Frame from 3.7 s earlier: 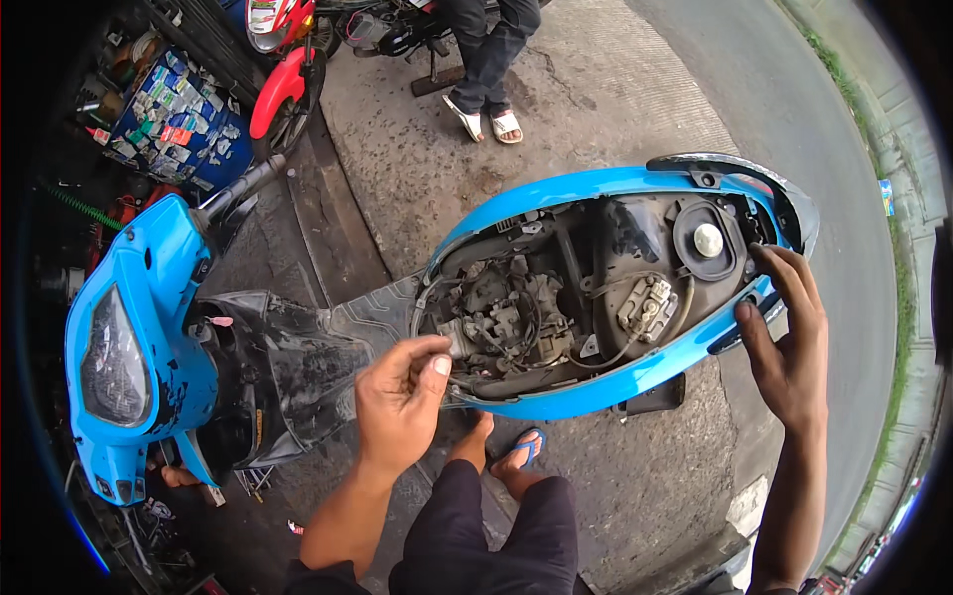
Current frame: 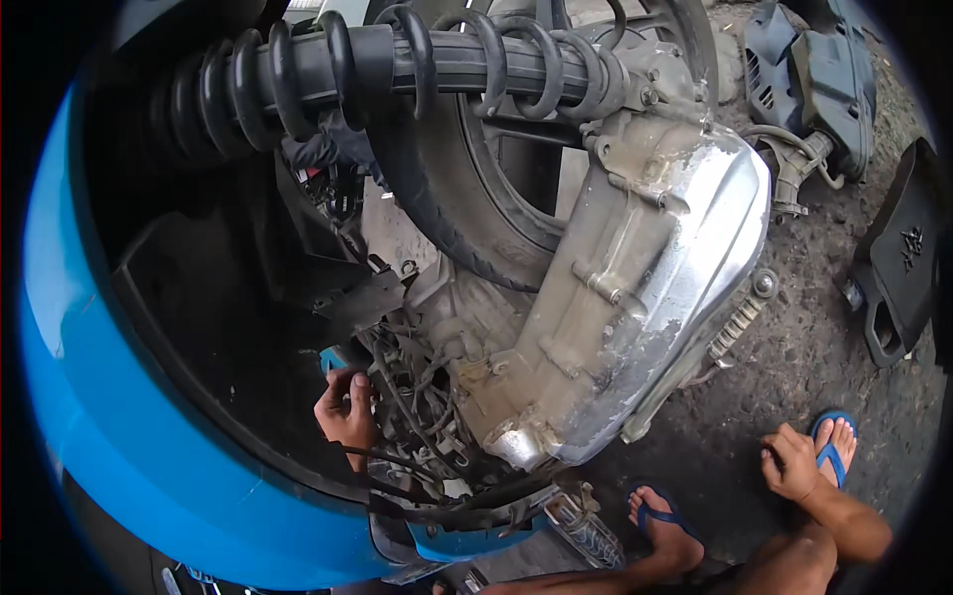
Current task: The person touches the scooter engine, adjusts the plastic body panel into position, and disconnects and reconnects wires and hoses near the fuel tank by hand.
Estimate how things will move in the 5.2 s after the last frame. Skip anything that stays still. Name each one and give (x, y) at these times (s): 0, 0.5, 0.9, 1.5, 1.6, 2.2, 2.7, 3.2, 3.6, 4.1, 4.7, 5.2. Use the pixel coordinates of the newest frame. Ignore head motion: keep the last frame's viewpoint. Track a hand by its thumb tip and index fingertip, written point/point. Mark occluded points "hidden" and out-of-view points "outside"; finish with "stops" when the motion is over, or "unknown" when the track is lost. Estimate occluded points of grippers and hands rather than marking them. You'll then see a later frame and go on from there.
left hand: (357, 374)/(364, 381) (404, 357)/(414, 341) (377, 349)/(378, 330) (372, 351)/(376, 348) (376, 348)/(382, 343) (371, 352)/(377, 341) (381, 339)/(384, 334) (382, 338)/(388, 332) (401, 339)/(404, 330) (385, 345)/(384, 340) (381, 326)/(389, 321) (423, 447)/(395, 401)
right hand: (767, 455)/(766, 446) (754, 446)/(753, 440) (754, 448)/(754, 442) (751, 443)/(750, 438) (753, 443)/(752, 437) (752, 442)/(753, 437) (755, 440)/(756, 435) (747, 443)/(748, 438) (751, 446)/(752, 440) (747, 449)/(748, 444) (754, 457)/(753, 450) (758, 441)/(759, 433)

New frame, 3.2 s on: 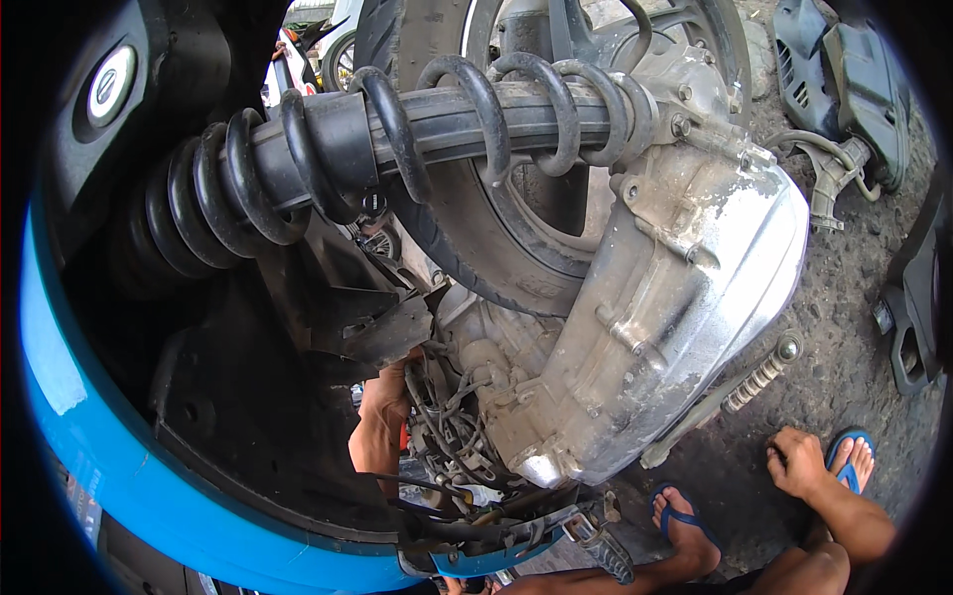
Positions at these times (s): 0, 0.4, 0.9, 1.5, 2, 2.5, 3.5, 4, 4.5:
left hand: (413, 347)/(418, 339) (431, 351)/(434, 341) (416, 352)/(416, 346) (410, 339)/(419, 332) (452, 463)/(425, 418) (447, 473)/(438, 446) (459, 473)/(457, 454) (422, 465)/(422, 455) (484, 485)/(470, 474)
right hand: (772, 455)/(774, 450) (776, 458)/(777, 452) (772, 461)/(774, 455) (778, 469)/(778, 462) (783, 455)/(784, 446) (705, 540)/(707, 515) (589, 499)/(583, 470) (580, 432)/(534, 410) (566, 452)/(528, 436)

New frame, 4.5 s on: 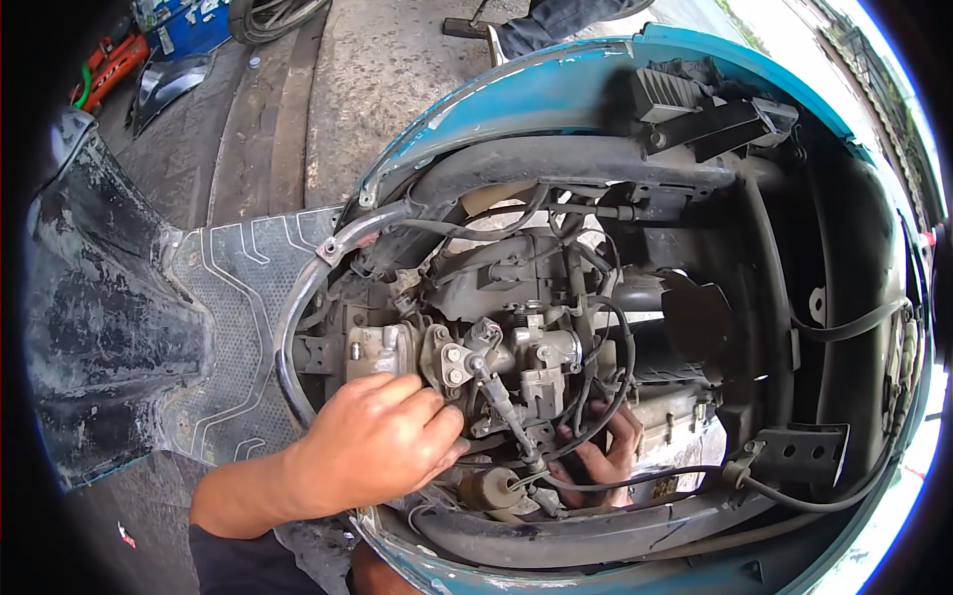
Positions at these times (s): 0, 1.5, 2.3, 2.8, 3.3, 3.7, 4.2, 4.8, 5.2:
left hand: (457, 452)/(450, 429) (508, 438)/(502, 427) (513, 445)/(531, 430) (410, 200)/(433, 186) (493, 256)/(494, 245) (527, 182)/(527, 150) (670, 88)/(637, 97) (654, 82)/(624, 85) (665, 88)/(634, 92)
right hand: (551, 452)/(564, 430) (531, 458)/(537, 425) (546, 457)/(564, 436) (538, 460)/(549, 443) (542, 460)/(554, 437) (544, 453)/(558, 430) (542, 445)/(560, 428) (561, 455)/(570, 427) (743, 483)/(746, 468)

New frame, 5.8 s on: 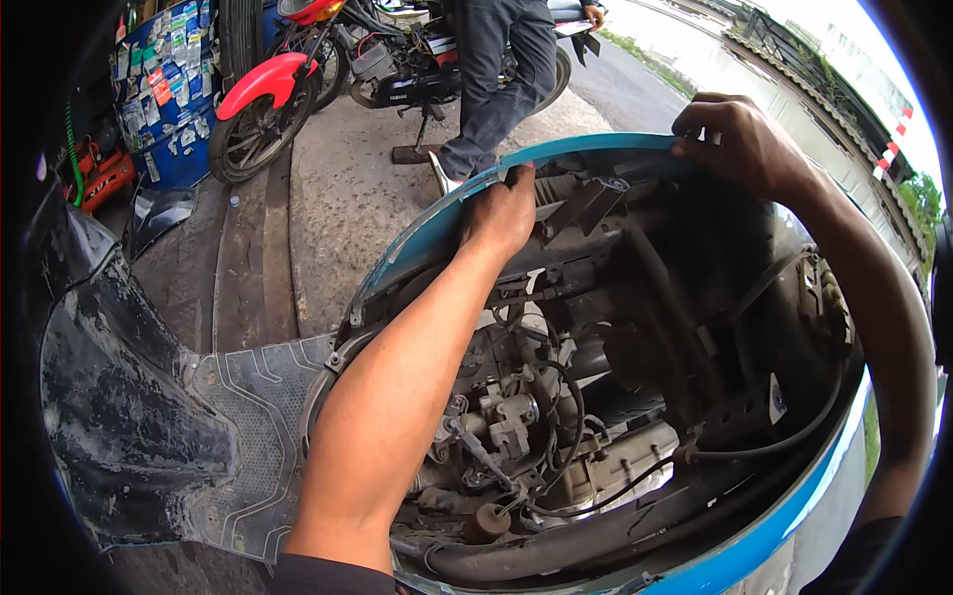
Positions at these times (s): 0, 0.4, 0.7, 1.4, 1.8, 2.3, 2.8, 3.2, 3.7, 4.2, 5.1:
blue plastic side body panel: (558, 149) (568, 129) (574, 123) (583, 181) (585, 200) (564, 203) (600, 224) (610, 217) (592, 213) (589, 222) (596, 200)
gray sleeved fuel pump cable: (752, 293) (752, 293) (752, 293) (752, 293) (752, 293) (752, 293) (752, 293) (763, 334) (763, 350) (723, 337) (769, 318)
left hand: (529, 154)/(512, 174) (544, 147)/(523, 174) (542, 146)/(527, 171) (490, 199)/(480, 223) (599, 290)/(602, 304) (651, 283)/(654, 286) (650, 297)/(645, 302) (690, 309)/(683, 321) (683, 309)/(663, 325) (659, 330)/(646, 347) (676, 328)/(666, 341)
right hand: (685, 149)/(687, 132) (691, 130)/(704, 130) (695, 135)/(700, 126) (680, 157)/(694, 152) (683, 168)/(696, 164) (692, 168)/(705, 160) (692, 183)/(704, 165) (689, 179)/(700, 164) (686, 174)/(697, 164) (689, 177)/(702, 164) (674, 167)/(693, 161)

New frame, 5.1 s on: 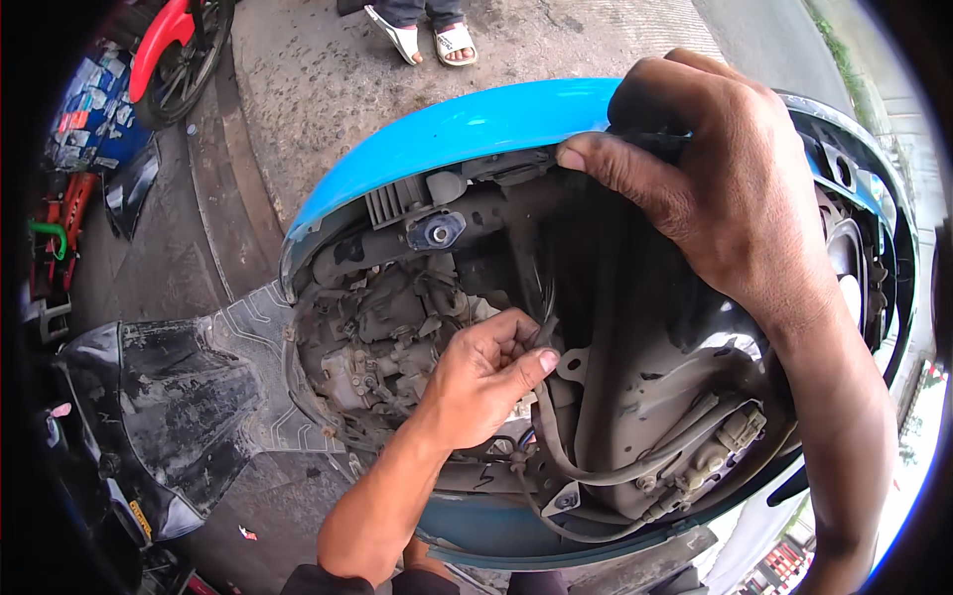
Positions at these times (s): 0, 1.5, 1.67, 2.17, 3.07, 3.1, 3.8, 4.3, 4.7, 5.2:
blue plastic side body panel: (521, 116) (545, 103) (536, 105) (538, 102) (557, 109) (550, 106) (496, 117) (536, 107) (555, 108) (553, 105)
gray sleeved fuel pump cable: (573, 472) (649, 415) stops
left hand: (555, 351)/(547, 353) (520, 145)/(468, 149) (506, 139)/(458, 149) (500, 143)/(456, 146) (517, 171)/(443, 155) (518, 168)/(438, 152) (497, 155)/(433, 178) (478, 159)/(432, 171) (490, 148)/(446, 166) (495, 143)/(447, 154)
right hand: (594, 153)/(653, 123) (566, 129)/(602, 106) (556, 139)/(597, 114) (558, 139)/(599, 120) (557, 148)/(597, 126) (558, 150)/(597, 128) (531, 152)/(559, 125) (600, 136)/(583, 125) (619, 137)/(605, 129) (615, 142)/(605, 129)

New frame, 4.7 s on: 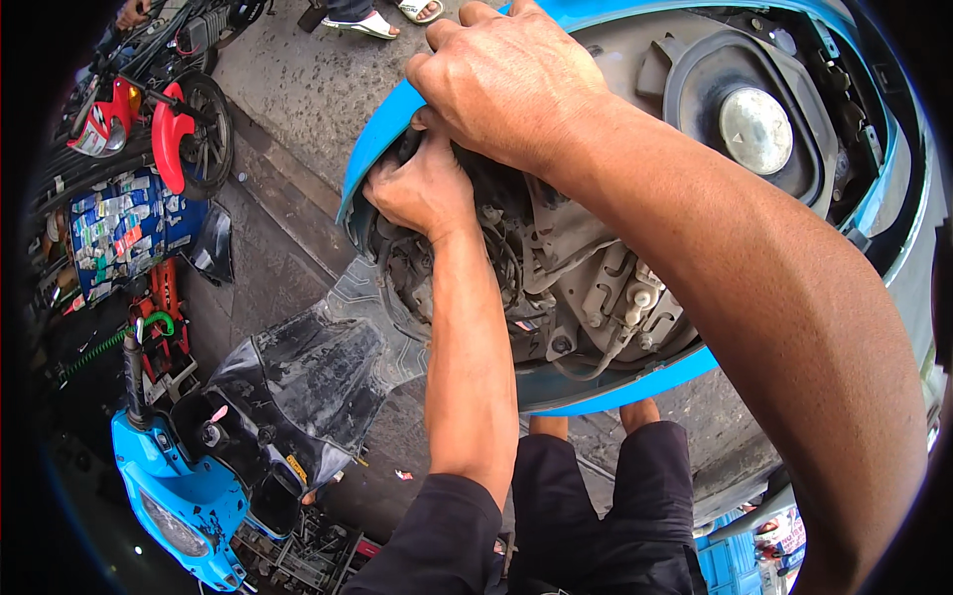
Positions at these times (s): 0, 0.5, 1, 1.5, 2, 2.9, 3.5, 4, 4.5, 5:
left hand: (428, 113)/(412, 135) (423, 112)/(405, 131) (426, 111)/(410, 129) (448, 109)/(424, 142) (441, 112)/(430, 142) (430, 115)/(416, 129) (426, 113)/(417, 141) (424, 119)/(415, 133) (423, 121)/(408, 142) (416, 115)/(411, 117)
right hand: (453, 90)/(458, 79) (452, 94)/(458, 80) (447, 97)/(458, 82) (446, 107)/(461, 79) (441, 116)/(452, 84) (437, 118)/(450, 89) (438, 116)/(446, 90) (433, 115)/(447, 85) (440, 116)/(449, 89) (454, 95)/(468, 72)

